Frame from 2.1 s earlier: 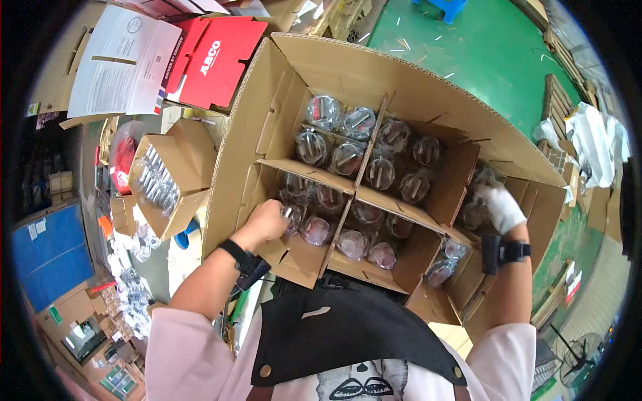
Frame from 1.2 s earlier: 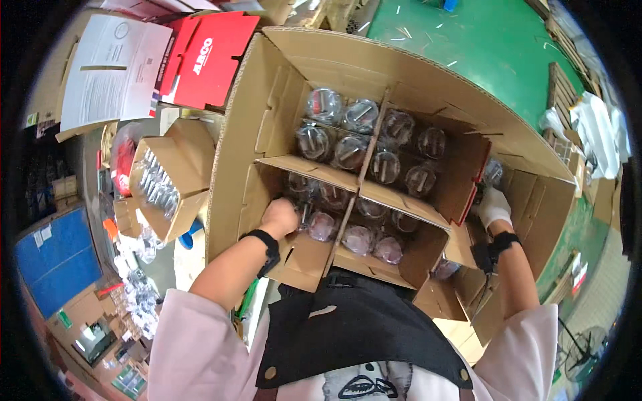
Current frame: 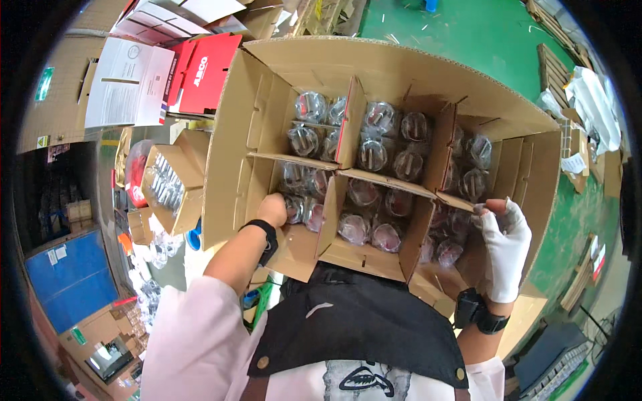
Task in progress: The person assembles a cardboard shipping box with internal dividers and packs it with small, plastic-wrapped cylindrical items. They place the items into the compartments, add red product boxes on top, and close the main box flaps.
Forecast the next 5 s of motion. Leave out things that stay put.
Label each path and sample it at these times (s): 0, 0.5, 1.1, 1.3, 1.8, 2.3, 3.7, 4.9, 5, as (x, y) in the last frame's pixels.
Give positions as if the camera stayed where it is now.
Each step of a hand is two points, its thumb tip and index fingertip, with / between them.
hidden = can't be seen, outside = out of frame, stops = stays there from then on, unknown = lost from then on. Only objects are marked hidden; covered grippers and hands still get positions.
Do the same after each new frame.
plastic-wrapped metal cylinders: (288, 208) (314, 185) (330, 173) (308, 187) (308, 187) (308, 187) (308, 187) hidden hidden
bunch of plastic-wrapped metal cylinders: hidden hidden hidden hidden (168, 175) (172, 179) (130, 245) (373, 189) (375, 192)
bunch of plastic-wrapped metal cylinders: hidden hidden hidden hidden (167, 160) (178, 163) (436, 320) (432, 209) (435, 212)
left hand: (294, 214)/(282, 210) (313, 215)/(308, 212) (326, 207)/(325, 209) (303, 259)/(306, 246) (180, 198)/(161, 176) (184, 199)/(167, 182) (132, 254)/(137, 221) (387, 204)/(380, 202) (393, 206)/(390, 205)
right hand: (485, 211)/(488, 205) (488, 245)/(490, 240) (456, 253)/(456, 248) (442, 272)/(441, 260) (171, 160)/(170, 156) (192, 162)/(177, 153) (416, 325)/(460, 282) (434, 207)/(437, 208) (434, 213)/(440, 210)

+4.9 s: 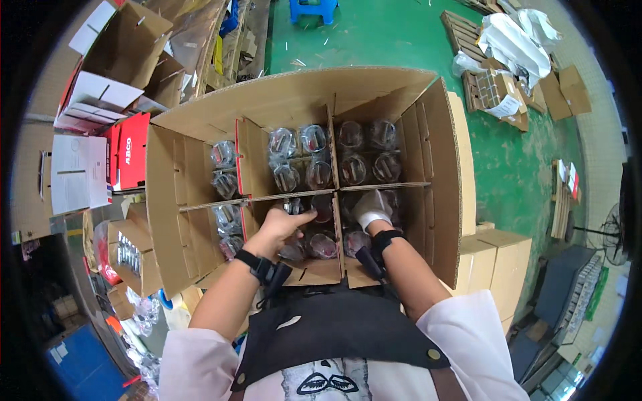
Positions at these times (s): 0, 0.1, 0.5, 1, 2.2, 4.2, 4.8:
red ARCO product box: (219, 239) (219, 239) (219, 239) (219, 239) (219, 239) (228, 243) (248, 230)
bunch of plastic-wrapped metal cylinders: (293, 209) (295, 211) (314, 210) (320, 211) (328, 243) hidden hidden
bunch of plastic-wrapped metal cylinders: (361, 206) (364, 206) (393, 204) (394, 205) (392, 218) hidden hidden
left hand: (310, 217)/(305, 217) (316, 216)/(315, 216) (327, 216)/(318, 212) (329, 218)/(319, 204) (323, 246)/(325, 242) (218, 301)/(208, 288) (260, 233)/(252, 222)
right hand: (362, 203)/(367, 202) (363, 208)/(369, 203) (394, 206)/(397, 205) (392, 205)/(395, 206) (395, 225)/(397, 214) (222, 293)/(223, 280) (212, 210)/(200, 194)

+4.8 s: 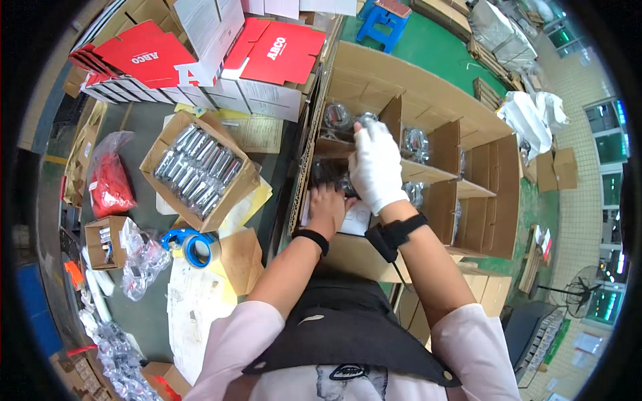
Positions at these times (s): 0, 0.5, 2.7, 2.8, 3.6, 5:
red ARCO product box: (341, 195) (353, 188) (344, 198) stops
left hand: (350, 203)/(340, 191) (347, 210)/(343, 198) (343, 218)/(343, 207) (345, 233)/(338, 207) (331, 183)/(316, 162) (393, 233)/(389, 221)
right hand: (362, 153)/(362, 133) (361, 167)/(362, 141) (339, 199)/(364, 178) (338, 201)/(361, 179) (339, 182)/(330, 186) (409, 189)/(409, 185)

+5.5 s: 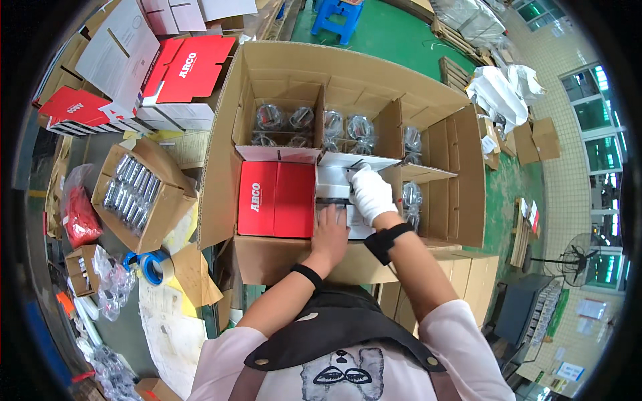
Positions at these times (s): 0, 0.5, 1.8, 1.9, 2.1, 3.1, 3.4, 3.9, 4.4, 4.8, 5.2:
red ARCO product box: (423, 206) (423, 206) (423, 206) (423, 206) (415, 204) (402, 205) (406, 204) (406, 204) (404, 198) (408, 204) (402, 195)
left hand: (348, 229)/(342, 209) (347, 223)/(339, 202) (345, 203)/(329, 178) (352, 206)/(341, 178) (357, 210)/(349, 192) (392, 224)/(393, 209) (393, 226)/(394, 213) (390, 228)/(389, 219) stops
right hand: (353, 182)/(355, 178) (368, 218)/(396, 189) (387, 253)/(388, 237) (416, 256)/(425, 239) (407, 225)/(412, 224) (411, 180)/(410, 172) (421, 186)/(433, 166) (422, 179)/(422, 178) (419, 168)/(420, 160) (421, 187)/(422, 188) (411, 178)/(410, 173)

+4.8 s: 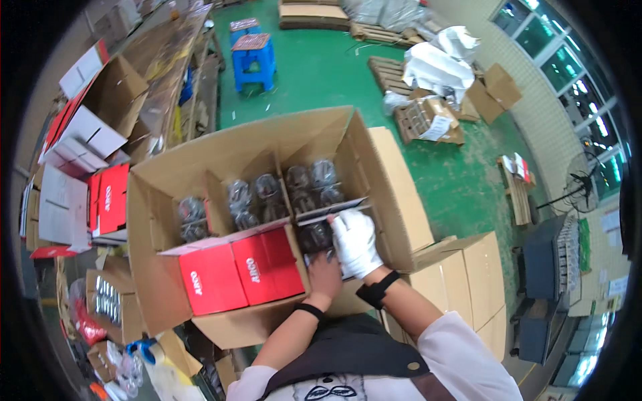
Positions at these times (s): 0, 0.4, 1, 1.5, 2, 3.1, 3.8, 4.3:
left hand: (337, 271)/(333, 261) (338, 268)/(335, 261) (342, 266)/(333, 244) (340, 266)/(330, 245) (331, 242)/(347, 243) (328, 250)/(308, 227) (325, 212)/(320, 189) (329, 204)/(322, 193)
right hand: (333, 226)/(337, 225) (331, 215)/(330, 210) (340, 247)/(341, 241) (371, 225)/(383, 206) (339, 239)/(357, 220) (357, 276)/(353, 265) (321, 185)/(325, 188) (320, 163)/(320, 157)

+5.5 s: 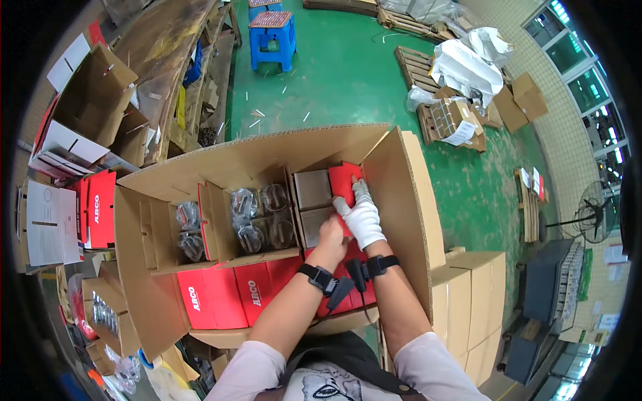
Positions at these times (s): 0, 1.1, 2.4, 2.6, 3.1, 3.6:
red ARCO product box: (256, 218) (256, 218) (256, 218) (261, 216) (280, 205) (283, 209)
left hand: (333, 208)/(346, 208) (329, 200)/(306, 179) (336, 280)/(342, 262) (265, 290)/(256, 270) (284, 217)/(280, 215) (281, 233)/(276, 217)
right hand: (337, 199)/(353, 178) (346, 205)/(342, 198) (339, 273)/(332, 259) (247, 264)/(252, 247) (261, 183)/(262, 167) (270, 214)/(267, 189)

